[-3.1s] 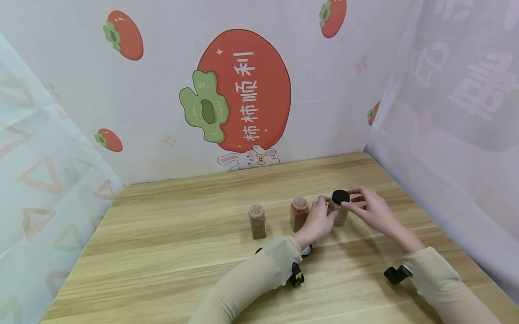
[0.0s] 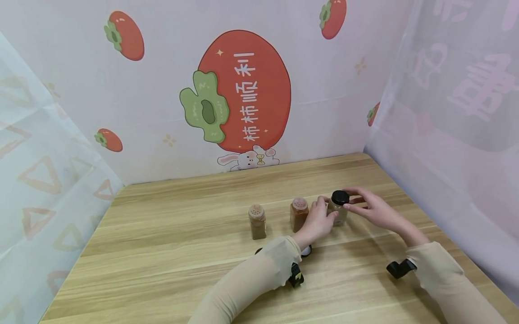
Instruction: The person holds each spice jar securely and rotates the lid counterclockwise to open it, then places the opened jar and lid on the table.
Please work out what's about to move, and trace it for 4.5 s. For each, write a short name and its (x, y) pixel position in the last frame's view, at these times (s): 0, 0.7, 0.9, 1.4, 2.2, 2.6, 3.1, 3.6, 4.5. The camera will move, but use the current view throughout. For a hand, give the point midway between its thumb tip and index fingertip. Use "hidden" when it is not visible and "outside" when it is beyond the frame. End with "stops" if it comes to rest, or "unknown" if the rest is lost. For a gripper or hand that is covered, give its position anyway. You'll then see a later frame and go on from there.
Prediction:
black spice jar lid: (340, 197) (340, 196) (340, 196) (340, 197) (340, 197) (340, 196) (340, 195) (344, 191) (349, 188)

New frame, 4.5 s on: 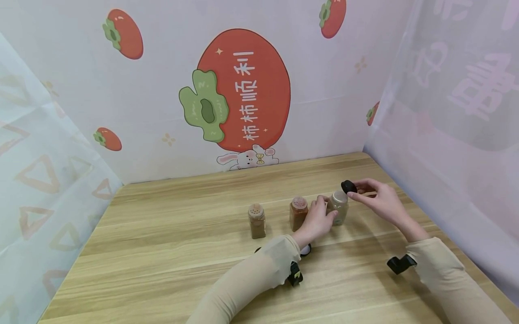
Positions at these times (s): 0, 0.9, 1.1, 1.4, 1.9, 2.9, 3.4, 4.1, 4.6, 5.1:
black spice jar lid: (349, 187) (355, 190) (356, 190) (356, 191) (356, 192) (357, 193) (359, 196) (360, 201) (359, 206) (356, 213)
right hand: (353, 190) (358, 193) (359, 193) (359, 195) (360, 195) (361, 196) (363, 198) (363, 204) (360, 209) (357, 215)

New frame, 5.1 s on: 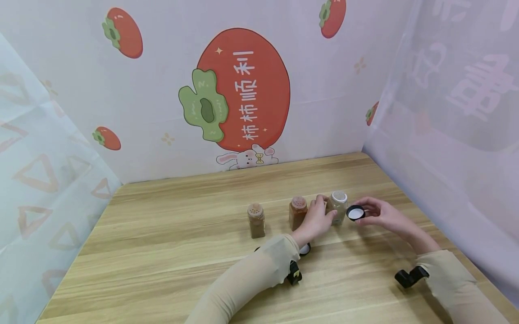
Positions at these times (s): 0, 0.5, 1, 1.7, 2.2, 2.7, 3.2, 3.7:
black spice jar lid: (355, 212) (354, 220) (351, 227) (346, 234) (345, 238) stops
right hand: (357, 214) (355, 222) (355, 228) (349, 236) (348, 242) stops

